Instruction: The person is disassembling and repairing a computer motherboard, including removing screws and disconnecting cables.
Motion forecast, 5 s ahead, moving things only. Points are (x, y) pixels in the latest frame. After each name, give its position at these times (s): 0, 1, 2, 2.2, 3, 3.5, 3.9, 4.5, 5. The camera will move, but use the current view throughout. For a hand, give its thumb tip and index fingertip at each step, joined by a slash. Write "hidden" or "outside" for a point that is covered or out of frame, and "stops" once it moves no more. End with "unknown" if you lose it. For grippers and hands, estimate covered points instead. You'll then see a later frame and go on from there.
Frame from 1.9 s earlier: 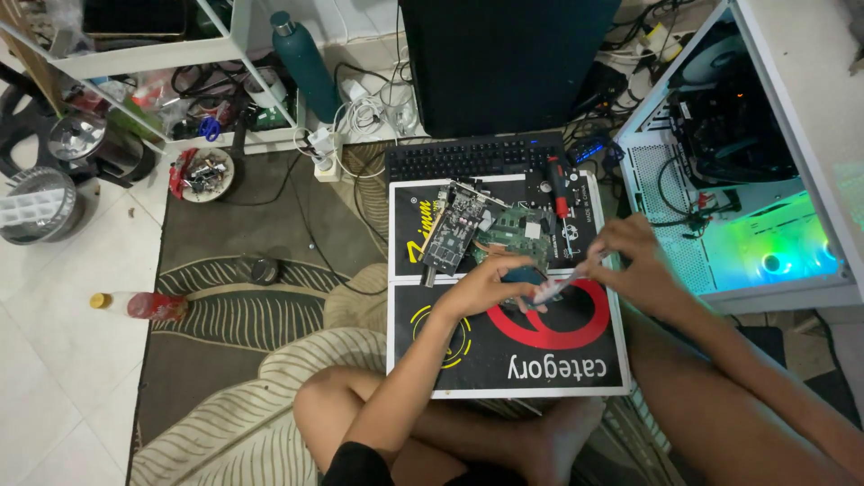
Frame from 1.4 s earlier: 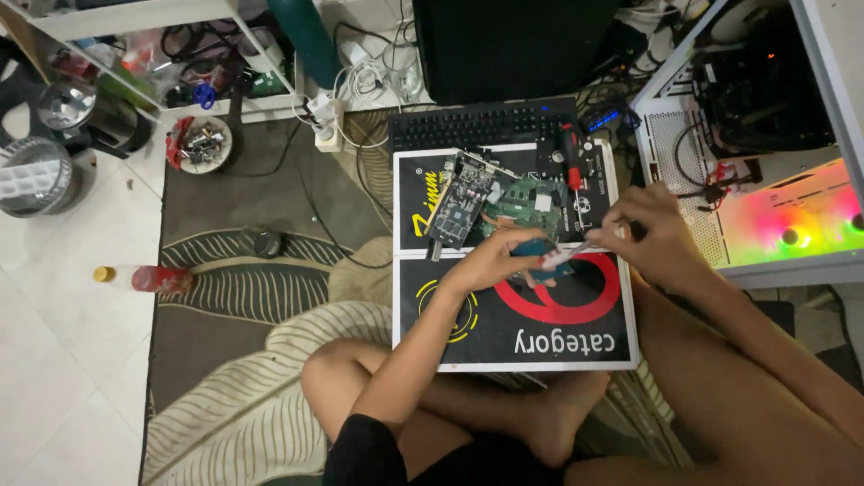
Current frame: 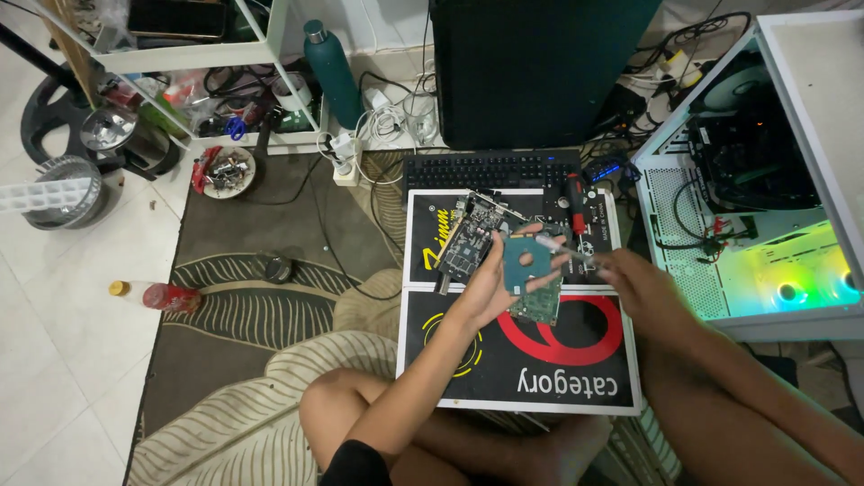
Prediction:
small teal circuit board: (528, 265) (532, 267) (505, 251) (505, 252) (525, 265) (525, 256) (530, 262) (531, 262) (522, 254)
toothbrush: (572, 252) (562, 250) (544, 284) (558, 284) (543, 294) (547, 286) (565, 254) (541, 285) (553, 266)
left hand: (491, 228)/(539, 224) (469, 229)/(542, 220) (470, 224)/(517, 215) (474, 225)/(506, 207) (493, 233)/(540, 227) (488, 231)/(527, 220) (493, 235)/(536, 224) (499, 236)/(539, 222) (487, 233)/(521, 215)
right hand: (604, 272)/(600, 270) (589, 277)/(590, 273) (581, 295)/(576, 294) (582, 295)/(581, 291) (577, 299)/(574, 304) (578, 297)/(580, 297) (589, 283)/(590, 281) (574, 297)/(575, 295) (589, 283)/(587, 289)

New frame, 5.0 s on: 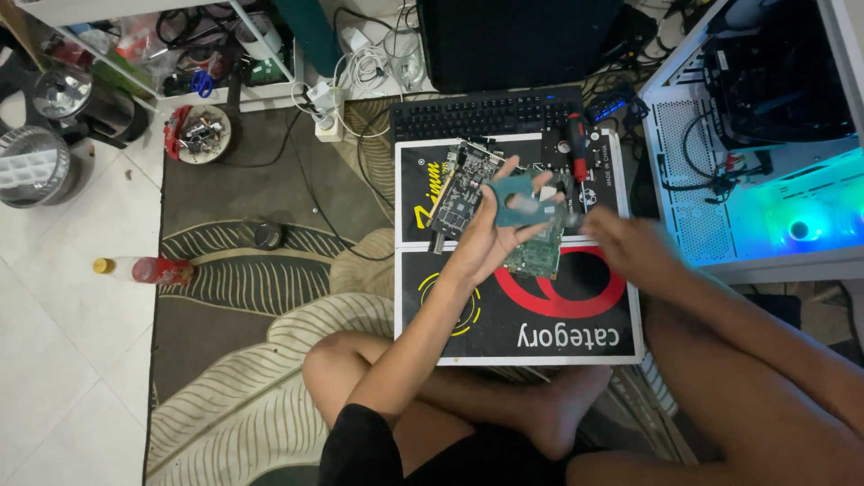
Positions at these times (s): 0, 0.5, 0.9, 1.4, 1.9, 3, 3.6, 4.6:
small teal circuit board: (520, 203) (516, 197) (527, 197) (527, 194) (528, 195) (533, 199) (533, 218) (537, 234)
toothbrush: (553, 213) (578, 192) (565, 216) (562, 223) (559, 228) (595, 178) (603, 197) (591, 222)
left hand: (480, 182)/(517, 160) (496, 180)/(509, 179) (513, 197)/(519, 177) (501, 181)/(524, 161) (504, 188)/(528, 168) (539, 204)/(546, 190) (544, 209)/(544, 205) (546, 226)/(552, 224)
right hand: (592, 229)/(590, 236) (599, 216)/(597, 210) (596, 232)/(588, 219) (591, 239)/(584, 229) (596, 238)/(584, 245) (617, 207)/(612, 197) (623, 207)/(609, 207) (610, 216)/(607, 242)

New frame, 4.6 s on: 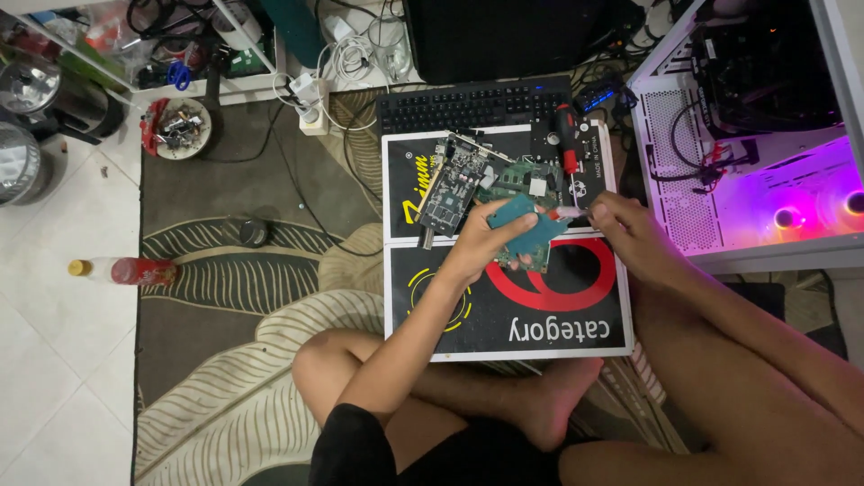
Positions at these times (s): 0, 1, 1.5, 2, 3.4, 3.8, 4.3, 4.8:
small teal circuit board: (527, 225) (519, 219) (522, 218) (524, 181) (518, 208) (526, 205) (527, 217) (527, 220)
toothbrush: (581, 212) (577, 213) (584, 197) (590, 183) (567, 214) (583, 208) (581, 196) (565, 226)
left hand: (536, 218)/(541, 215) (523, 205)/(533, 200) (525, 207)/(534, 204) (491, 176)/(532, 176) (521, 192)/(528, 190) (528, 203)/(534, 198) (524, 212)/(532, 202) (526, 211)/(531, 202)
right hand: (600, 206)/(597, 231) (594, 207)/(588, 220) (604, 199)/(595, 216) (603, 202)/(595, 195) (588, 215)/(597, 215) (600, 208)/(599, 211) (610, 196)/(600, 208) (580, 224)/(578, 224)

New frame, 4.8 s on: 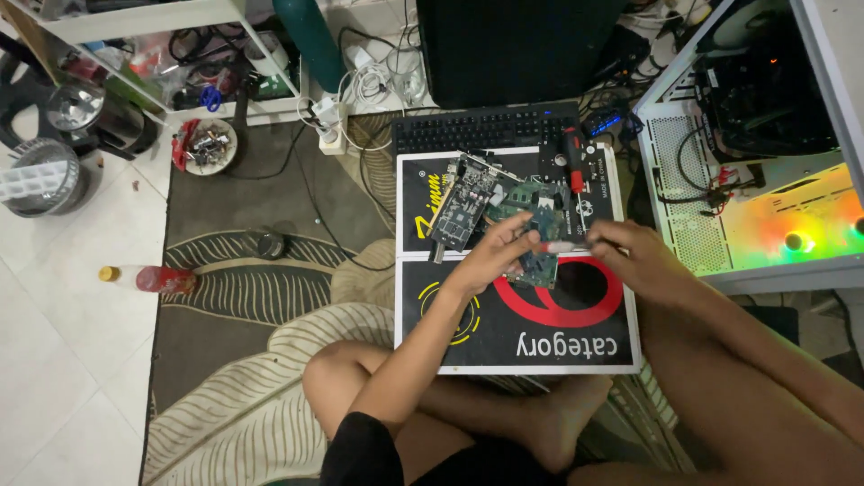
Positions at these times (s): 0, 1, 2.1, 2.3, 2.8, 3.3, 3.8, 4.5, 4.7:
small teal circuit board: (537, 240) (541, 244) (534, 216) (532, 216) (527, 233) stops
toothbrush: (575, 247) (588, 222) (587, 205) (564, 227) (556, 221) (557, 224) (545, 254) (561, 214) (558, 221)
left hand: (536, 232)/(542, 223) (542, 238)/(547, 227) (543, 210)/(531, 187) (506, 199)/(533, 179) (499, 199)/(540, 186) (478, 194)/(542, 190) (473, 194)/(541, 185) stops
right hand: (590, 245)/(588, 245) (603, 227)/(607, 232) (604, 227)/(600, 212) (603, 243)/(582, 222) (608, 246)/(569, 227) (607, 239)/(570, 225) (592, 264)/(557, 257) (603, 237)/(565, 217) (604, 243)/(565, 224)

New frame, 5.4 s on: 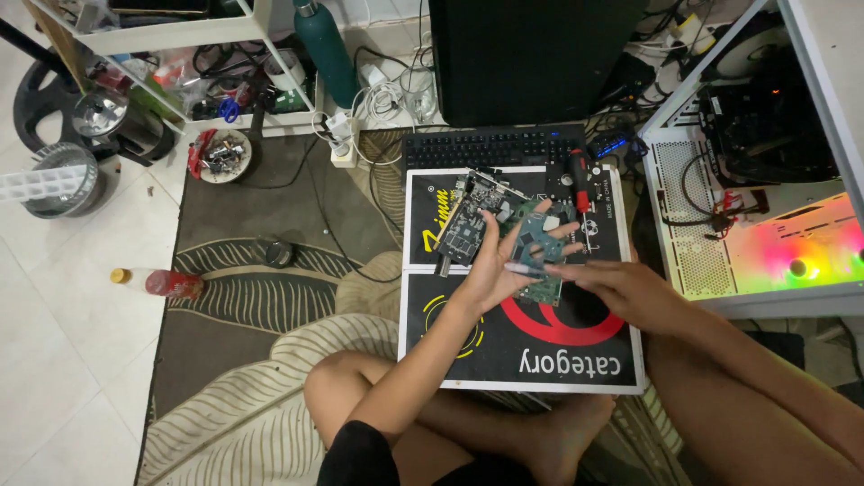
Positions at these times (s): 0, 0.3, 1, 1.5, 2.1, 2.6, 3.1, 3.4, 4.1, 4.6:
small teal circuit board: (536, 244) (536, 246) (529, 237) (518, 229) (524, 234) (527, 238) (530, 240) (536, 243) (539, 248) (542, 252)
toothbrush: (545, 271) (548, 270) (563, 252) (561, 266) (582, 235) (577, 239) (573, 245) (557, 270) (573, 245) (576, 237)
left hand: (481, 209)/(549, 202) (479, 210)/(547, 200) (499, 211)/(532, 192) (486, 204)/(517, 186) (489, 208)/(522, 191) (496, 210)/(530, 198) (500, 210)/(536, 203) (510, 213)/(548, 210) (489, 208)/(554, 206) (485, 210)/(556, 212)
right hand: (591, 277)/(569, 269) (580, 281)/(576, 283) (599, 270)/(594, 267) (593, 278)/(590, 281) (610, 253)/(610, 246) (606, 255)/(607, 259) (604, 259)/(603, 267) (597, 272)/(596, 276) (599, 253)/(609, 258) (601, 252)/(606, 265)

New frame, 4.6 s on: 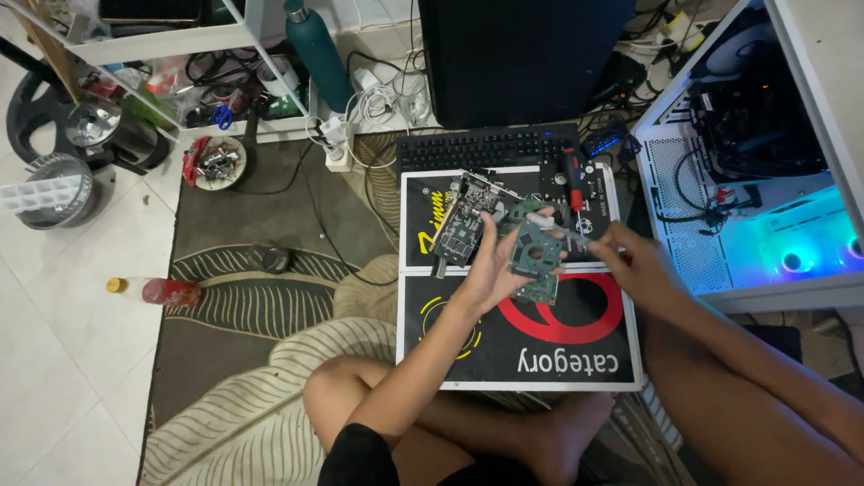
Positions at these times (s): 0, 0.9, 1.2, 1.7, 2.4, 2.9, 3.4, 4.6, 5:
small teal circuit board: (536, 250) (537, 246) (535, 248) (536, 247) (532, 242) (525, 237) (527, 246) (517, 217) (514, 215)
toothbrush: (570, 234) (550, 265) (573, 234) (571, 232) (559, 254) (562, 242) (565, 237) (558, 249) (561, 246)
left hand: (478, 209)/(550, 209) (468, 208)/(553, 210) (471, 209)/(549, 209) (475, 207)/(553, 210) (466, 207)/(546, 202) (461, 206)/(538, 198) (508, 209)/(542, 207) (498, 211)/(532, 191) (499, 210)/(535, 196)
right hand: (595, 248)/(600, 262) (581, 276)/(585, 279) (598, 250)/(600, 252) (597, 248)/(603, 254) (591, 265)/(592, 267) (595, 257)/(599, 262) (594, 253)/(598, 258) (593, 259)/(595, 255) (594, 260)/(596, 260)

